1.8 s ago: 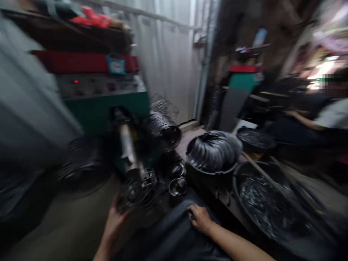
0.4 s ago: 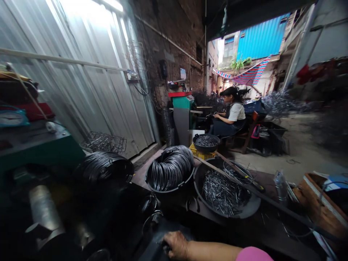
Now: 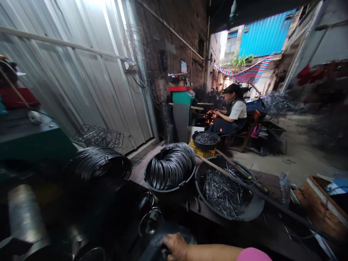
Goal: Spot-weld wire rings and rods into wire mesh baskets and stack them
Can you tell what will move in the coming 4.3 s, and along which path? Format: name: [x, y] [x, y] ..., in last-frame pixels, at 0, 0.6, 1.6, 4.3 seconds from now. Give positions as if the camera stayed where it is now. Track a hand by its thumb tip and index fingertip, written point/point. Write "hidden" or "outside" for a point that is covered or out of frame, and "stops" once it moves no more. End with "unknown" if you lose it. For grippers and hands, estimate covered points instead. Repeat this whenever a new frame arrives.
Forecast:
wire grid welding jig: hidden outside outside [87, 253]
right hand: [165, 257]/[162, 249] [148, 245]/[142, 241] outside [150, 255]/[155, 259]

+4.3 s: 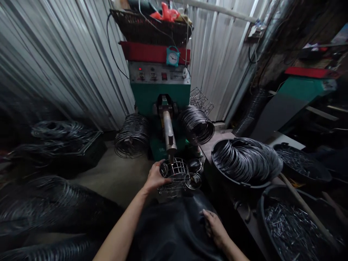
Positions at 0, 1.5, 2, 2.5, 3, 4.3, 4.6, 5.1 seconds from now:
round wire basket: [174, 178] hidden hidden [177, 184] [178, 185] [172, 179] [172, 179] [173, 171]
wire grid welding jig: [175, 170] hidden hidden [179, 182] [178, 184] [173, 171] [173, 172] [174, 165]
right hand: [202, 210]/[200, 214] [214, 195]/[215, 197] [215, 199]/[214, 198] [206, 213]/[201, 209] [183, 189]/[181, 182] [177, 179]/[172, 178] [177, 177]/[172, 176] [185, 180]/[182, 174]

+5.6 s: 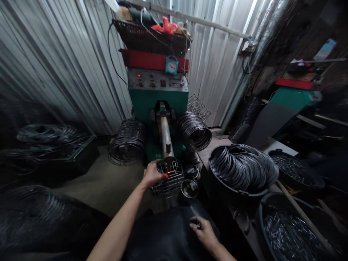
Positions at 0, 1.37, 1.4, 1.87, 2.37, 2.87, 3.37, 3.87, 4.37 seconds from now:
round wire basket: hidden [166, 186] [166, 185] [169, 188] [155, 235] hidden outside outside outside
wire grid welding jig: hidden [167, 181] [167, 179] [168, 179] [171, 188] [168, 203] [164, 218] [158, 219] [157, 216]
right hand: [191, 225]/[188, 223] [171, 165]/[172, 167] [171, 164]/[172, 166] [172, 168]/[174, 169] [179, 181]/[179, 182] [174, 194]/[176, 194] [171, 207]/[174, 206] [166, 207]/[168, 204] [167, 205]/[170, 202]

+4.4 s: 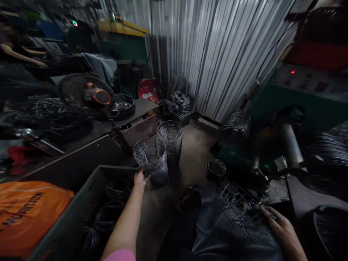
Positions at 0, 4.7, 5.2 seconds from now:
wire grid welding jig: [241, 207] [257, 240] [256, 239]
left hand: [143, 167]/[144, 166] [240, 211]/[234, 200] unknown
right hand: [261, 210]/[258, 209] [321, 192]/[311, 196] [317, 195]/[315, 199]

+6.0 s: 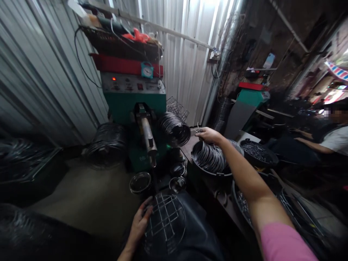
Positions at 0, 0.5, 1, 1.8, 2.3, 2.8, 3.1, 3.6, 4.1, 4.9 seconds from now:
wire grid welding jig: [164, 220] [164, 225] [160, 226] [163, 225] stops
large wire ring: [185, 136] [163, 173] [154, 227] [164, 229] stops
left hand: [152, 207]/[151, 199] [153, 209]/[153, 200] [123, 213]/[137, 206] [144, 221]/[143, 219] [145, 228]/[143, 219] [143, 233]/[143, 223] outside/[141, 229] [157, 259]/[141, 230] [137, 241]/[133, 226] [147, 228]/[148, 217]
right hand: [195, 136]/[198, 137] [181, 178]/[180, 180] [169, 193]/[171, 196] [178, 201]/[180, 204] [181, 207]/[181, 205] [182, 211]/[178, 204] [183, 217]/[179, 205] [183, 217]/[179, 204] [184, 211]/[181, 204] [181, 206]/[178, 203]

